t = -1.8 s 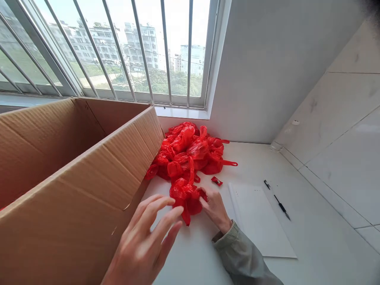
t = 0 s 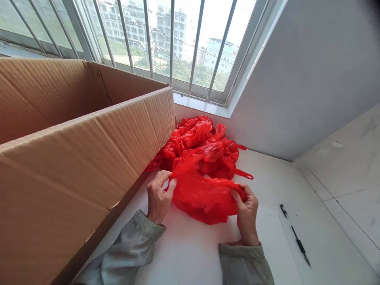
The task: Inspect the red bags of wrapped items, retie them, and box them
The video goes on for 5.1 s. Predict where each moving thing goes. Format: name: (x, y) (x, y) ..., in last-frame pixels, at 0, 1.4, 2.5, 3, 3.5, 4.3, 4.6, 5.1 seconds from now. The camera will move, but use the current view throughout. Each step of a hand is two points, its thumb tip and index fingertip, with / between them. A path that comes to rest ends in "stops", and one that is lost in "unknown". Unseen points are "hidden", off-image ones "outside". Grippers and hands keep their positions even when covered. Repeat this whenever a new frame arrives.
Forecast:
red plastic bag of sweets: (205, 196) (193, 193) (189, 198) (197, 209) (197, 212) (197, 212) (200, 216) (196, 219)
small red and gold wrapped candy: hidden hidden hidden hidden hidden (231, 208) (240, 192) (242, 193)
left hand: (175, 178)/(177, 183) (171, 165)/(169, 164) (181, 195)/(184, 169) (181, 221)/(191, 180) (179, 226)/(194, 182) (174, 212)/(195, 183) (193, 215)/(207, 201) (190, 215)/(205, 201)
right hand: (232, 190)/(232, 188) (219, 221)/(224, 233) (183, 218)/(192, 188) (205, 210)/(207, 208) (208, 225)/(205, 229) (228, 210)/(226, 202) (240, 190)/(244, 186) (222, 185)/(225, 186)

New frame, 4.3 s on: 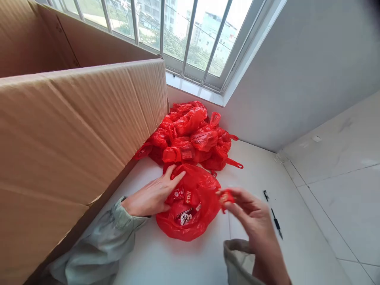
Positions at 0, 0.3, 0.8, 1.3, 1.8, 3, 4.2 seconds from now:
red plastic bag of sweets: (189, 203) (192, 206) (189, 210) (189, 209) (202, 216) (195, 225) (213, 218)
small red and gold wrapped candy: (226, 198) (231, 181) (233, 181) stops
left hand: (164, 204)/(187, 173) (185, 206)/(199, 192) (182, 206)/(198, 192) (169, 197)/(195, 174) (167, 195)/(177, 202) (162, 205)/(187, 189) (193, 148)/(181, 139)
right hand: (222, 200)/(219, 192) (231, 180)/(234, 176) (214, 175)/(216, 176) (189, 207)/(183, 196) (221, 238)/(219, 224) (238, 211)/(238, 189) (281, 189)/(257, 191)

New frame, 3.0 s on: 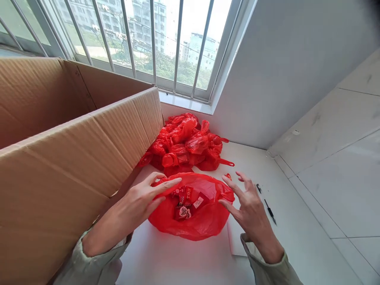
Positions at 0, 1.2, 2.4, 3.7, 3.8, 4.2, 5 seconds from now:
red plastic bag of sweets: (190, 207) (201, 197) (207, 183) (198, 199) (195, 201) (197, 202) (198, 198)
left hand: (164, 193)/(182, 180) (179, 148)/(173, 143) (199, 189)/(200, 165) (209, 180)/(202, 177) (213, 198)/(207, 187) (204, 170)/(202, 184) (209, 191)/(202, 183)
right hand: (226, 197)/(224, 180) (255, 175)/(237, 178) (219, 189)/(220, 167) (210, 186)/(200, 180) (211, 183)/(201, 179) (213, 182)/(212, 164) (217, 182)/(213, 175)

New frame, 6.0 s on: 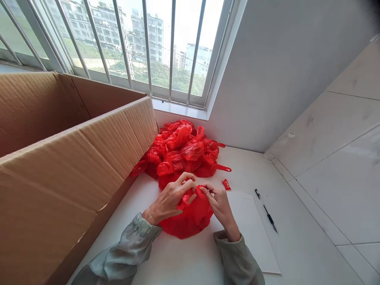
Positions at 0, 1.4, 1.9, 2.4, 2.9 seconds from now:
red plastic bag of sweets: (186, 212) (192, 215) (189, 218) (192, 224) (187, 222)
left hand: (194, 193)/(195, 196) (180, 198)/(192, 200) (182, 194)/(179, 213) (196, 207)/(195, 215) (191, 209)/(180, 210)
right hand: (200, 188)/(195, 192) (219, 187)/(211, 196) (206, 185)/(207, 196) (197, 200)/(187, 194) (199, 218)/(200, 229)

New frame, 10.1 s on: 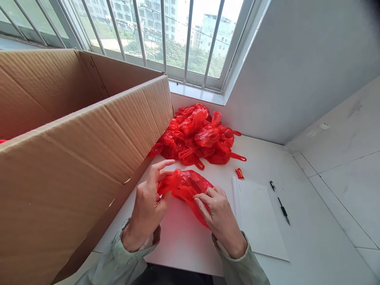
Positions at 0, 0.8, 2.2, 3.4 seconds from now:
long dark red snack packet: hidden hidden (198, 207) (208, 212)
left hand: (171, 182)/(174, 162) (192, 186)/(194, 189) (186, 197)/(190, 200) (188, 217)/(188, 213)
right hand: (200, 199)/(195, 200) (206, 201)/(197, 198) (213, 213)/(202, 206) (219, 208)/(218, 209)

